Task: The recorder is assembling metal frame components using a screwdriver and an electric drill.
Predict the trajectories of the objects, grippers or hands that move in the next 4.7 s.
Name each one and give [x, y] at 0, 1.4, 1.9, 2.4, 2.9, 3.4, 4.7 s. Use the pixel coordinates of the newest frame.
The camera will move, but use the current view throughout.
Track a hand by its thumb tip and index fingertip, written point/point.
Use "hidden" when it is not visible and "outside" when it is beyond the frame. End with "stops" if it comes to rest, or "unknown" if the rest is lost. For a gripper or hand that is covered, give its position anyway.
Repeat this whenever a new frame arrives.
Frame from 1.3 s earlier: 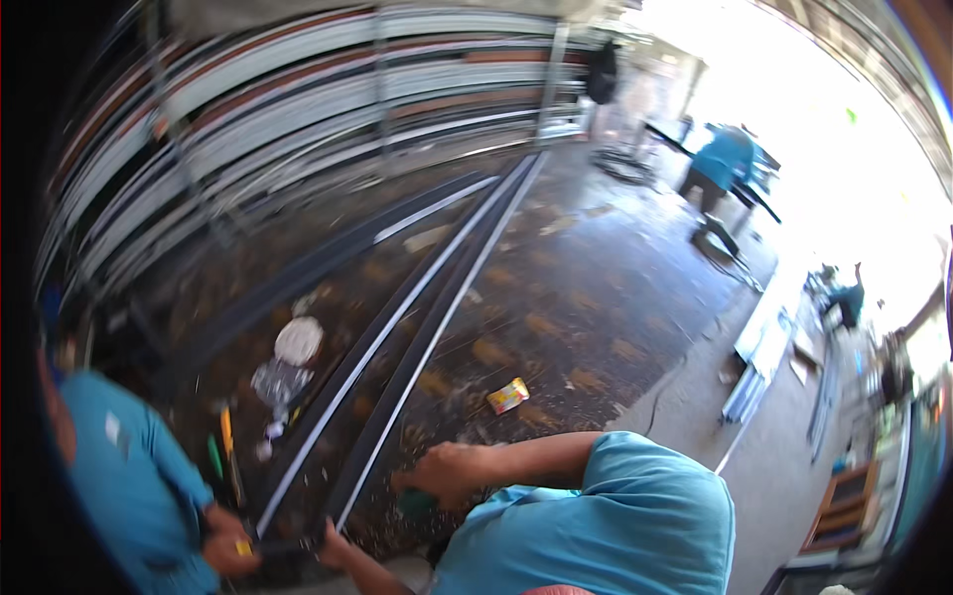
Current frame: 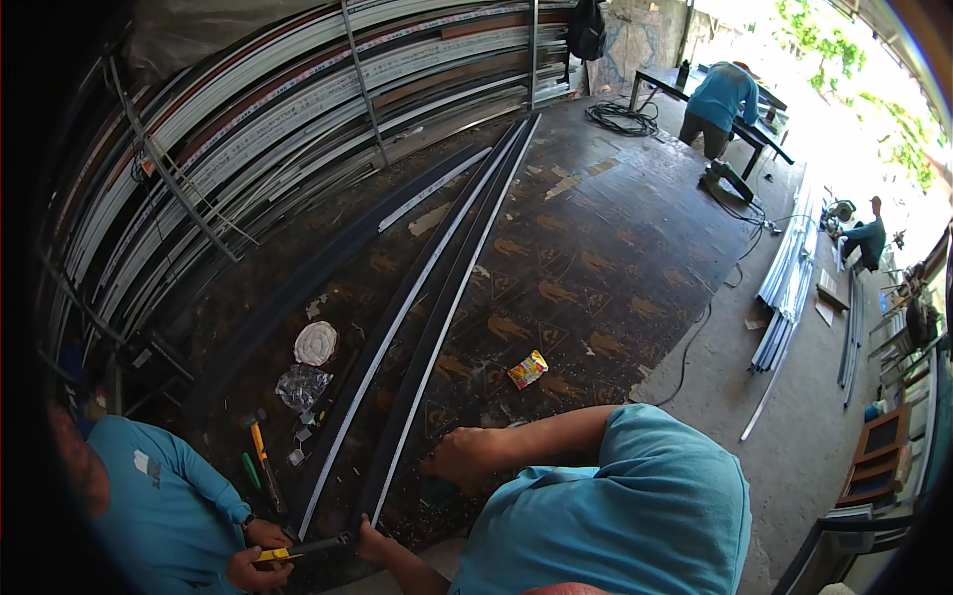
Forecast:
green electric drill: [438, 488] [436, 489] [437, 489] [438, 491] [439, 487] [420, 483] [336, 540]
long dark metal profile with white strip: [426, 339] [435, 318] [432, 318] [431, 319] [434, 318] [406, 406] [389, 460]
right hand: [470, 483]/[439, 468] [470, 483]/[441, 469] [470, 483]/[442, 470] [469, 489]/[440, 471] [472, 484]/[438, 468] [451, 494]/[403, 469] [346, 539]/[307, 529]

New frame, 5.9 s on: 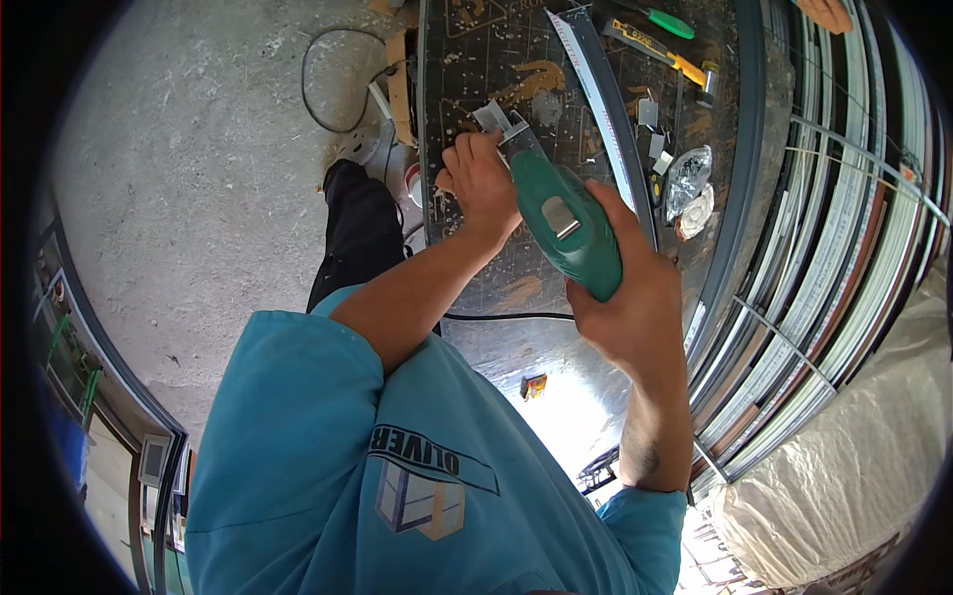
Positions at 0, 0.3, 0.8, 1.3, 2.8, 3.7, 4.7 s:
green electric drill: [566, 220] [563, 225] [564, 223] [581, 209] [564, 385] [563, 376] [558, 373]
long dark metal profile with white strip: [517, 137] [515, 137] [518, 136] [578, 264] [616, 312] [623, 300] [615, 287]
left hand: [524, 157]/[495, 134] [517, 155]/[494, 133] [511, 152]/[498, 133] [523, 162]/[494, 135] [532, 157]/[510, 120] [511, 119]/[487, 83] [493, 86]/[477, 44]
right hand: [586, 275]/[598, 186] [580, 281]/[592, 187] [581, 279]/[593, 186] [589, 264]/[616, 174] [534, 397]/[572, 371] [528, 393]/[567, 365] [527, 390]/[561, 360]

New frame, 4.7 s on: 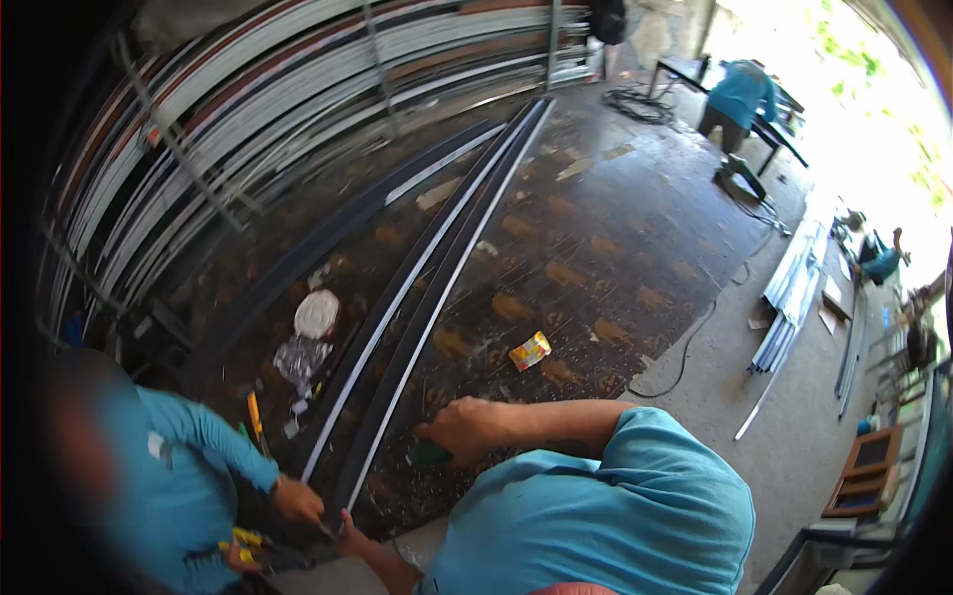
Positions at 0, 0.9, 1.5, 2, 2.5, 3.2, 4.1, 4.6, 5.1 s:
green electric drill: [429, 451] [443, 447] [494, 373] stops
long dark metal profile with white strip: [421, 312] [416, 349] [453, 266] stops
long dark metal channel: [328, 228] [328, 228] [328, 228] [328, 228] [365, 206] [382, 202] outside [187, 34] [395, 329]
long dark metal channel: [335, 238] [335, 238] [335, 238] [335, 238] [372, 223] [385, 216] outside [211, 53] [457, 349]
left hand: [343, 508]/[332, 520] [352, 512]/[346, 534] [355, 416]/[339, 421] [309, 286]/[286, 248] [305, 278]/[292, 241] [319, 273]/[313, 250] [432, 42]/[397, 28] unknown
right hand: [461, 460]/[430, 438] [473, 449]/[434, 425] [506, 361]/[511, 351] [448, 316]/[454, 314] [450, 327]/[458, 321] [447, 327]/[456, 322] [433, 318]/[443, 317] [365, 420]/[288, 268] outside/[529, 512]

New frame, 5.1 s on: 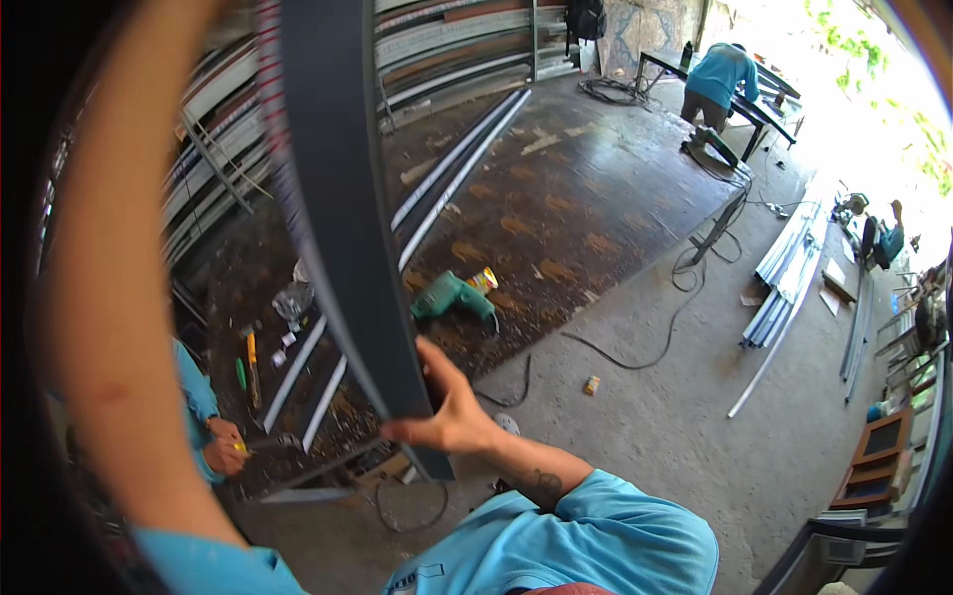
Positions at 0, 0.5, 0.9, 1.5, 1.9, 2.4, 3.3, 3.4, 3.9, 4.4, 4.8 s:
long dark metal channel: [328, 193] [548, 157] [571, 181] [556, 193] [562, 201] [553, 199] [553, 199] [553, 199] [553, 199] [553, 199] [559, 246]
long dark metal channel: [357, 201] [571, 153] [587, 162] [607, 165] [604, 179] [598, 186] [501, 168] stops
flat file with black and yellow handle: [319, 316] [319, 316] [319, 316] [319, 316] [319, 316] [319, 316] [319, 316] [319, 316] [354, 301] [403, 281] [581, 370]
right hand: [388, 430]/[396, 332] [536, 269]/[552, 244] [568, 237]/[575, 234] [609, 219]/[597, 225] [591, 229]/[594, 226] [582, 232]/[587, 228] [594, 324]/[597, 315] [592, 340]/[595, 331] [597, 357]/[598, 348] [518, 333]/[528, 321] [577, 379]/[564, 386]

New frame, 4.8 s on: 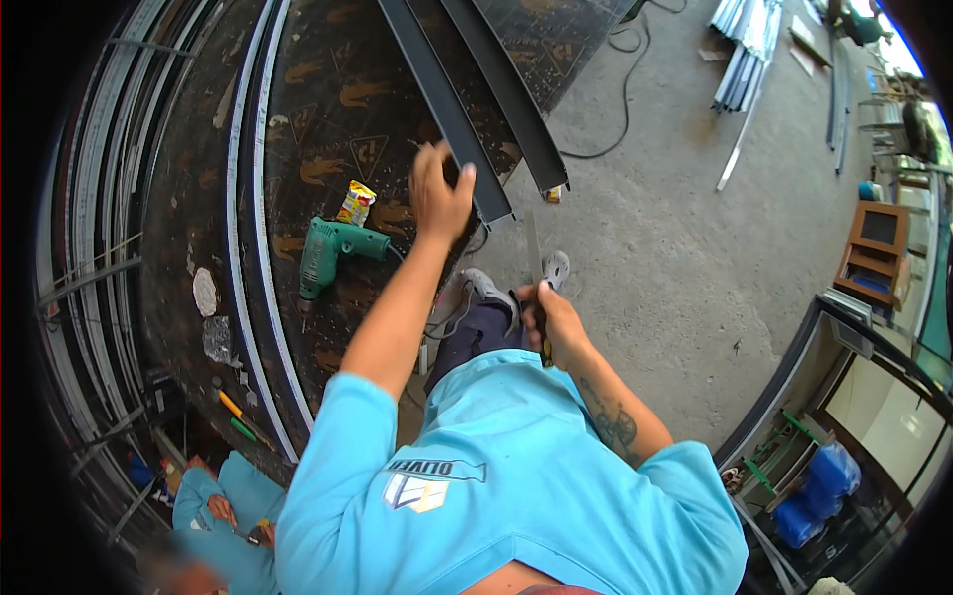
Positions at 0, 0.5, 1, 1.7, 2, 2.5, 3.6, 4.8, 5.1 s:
long dark metal channel: [435, 89] [503, 176] [520, 190] [518, 194] [518, 194] [522, 193] [524, 188] stops
flat file with black and yellow handle: [536, 275] [550, 297] [555, 289] [565, 267] [566, 268] [628, 295] [543, 279] [579, 270] [567, 272]
left hand: [469, 172]/[445, 154] [495, 117]/[449, 93] [513, 115]/[470, 104] [510, 111]/[472, 99] [508, 107]/[471, 95] [507, 115]/[472, 100] stops
right hand: [535, 287]/[521, 295] [557, 305]/[554, 330] [554, 291]/[556, 313] [566, 263]/[569, 289] [568, 268]/[569, 290] [623, 310]/[607, 318] [544, 260]/[531, 261] [572, 251]/[565, 254] [561, 250]/[554, 256]

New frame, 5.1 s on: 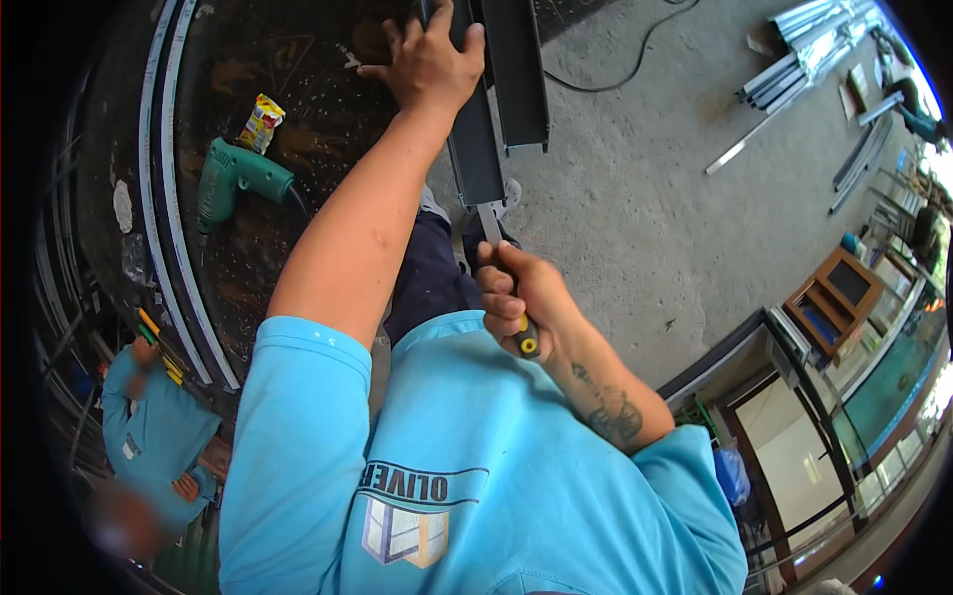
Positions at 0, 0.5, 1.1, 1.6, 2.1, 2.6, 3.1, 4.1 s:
long dark metal channel: [472, 137] [472, 139] [470, 134] [372, 57] stops
long dark metal channel: [518, 74] [518, 74] [518, 74] [515, 72] [519, 108] stops
flat file with black and yellow handle: [500, 256] [534, 255] [515, 255] [525, 227] [512, 206] [537, 183] [515, 171] [517, 226]
left hand: [475, 29]/outside [480, 27]/outside [477, 27]/outside outside [534, 16]/outside stops
right hand: [500, 228]/[488, 238] [536, 234]/[522, 243] [526, 244]/[504, 257] [532, 250]/[513, 267] [513, 200]/[499, 228] [541, 195]/[530, 226] [527, 197]/[518, 225] [525, 211]/[508, 207]

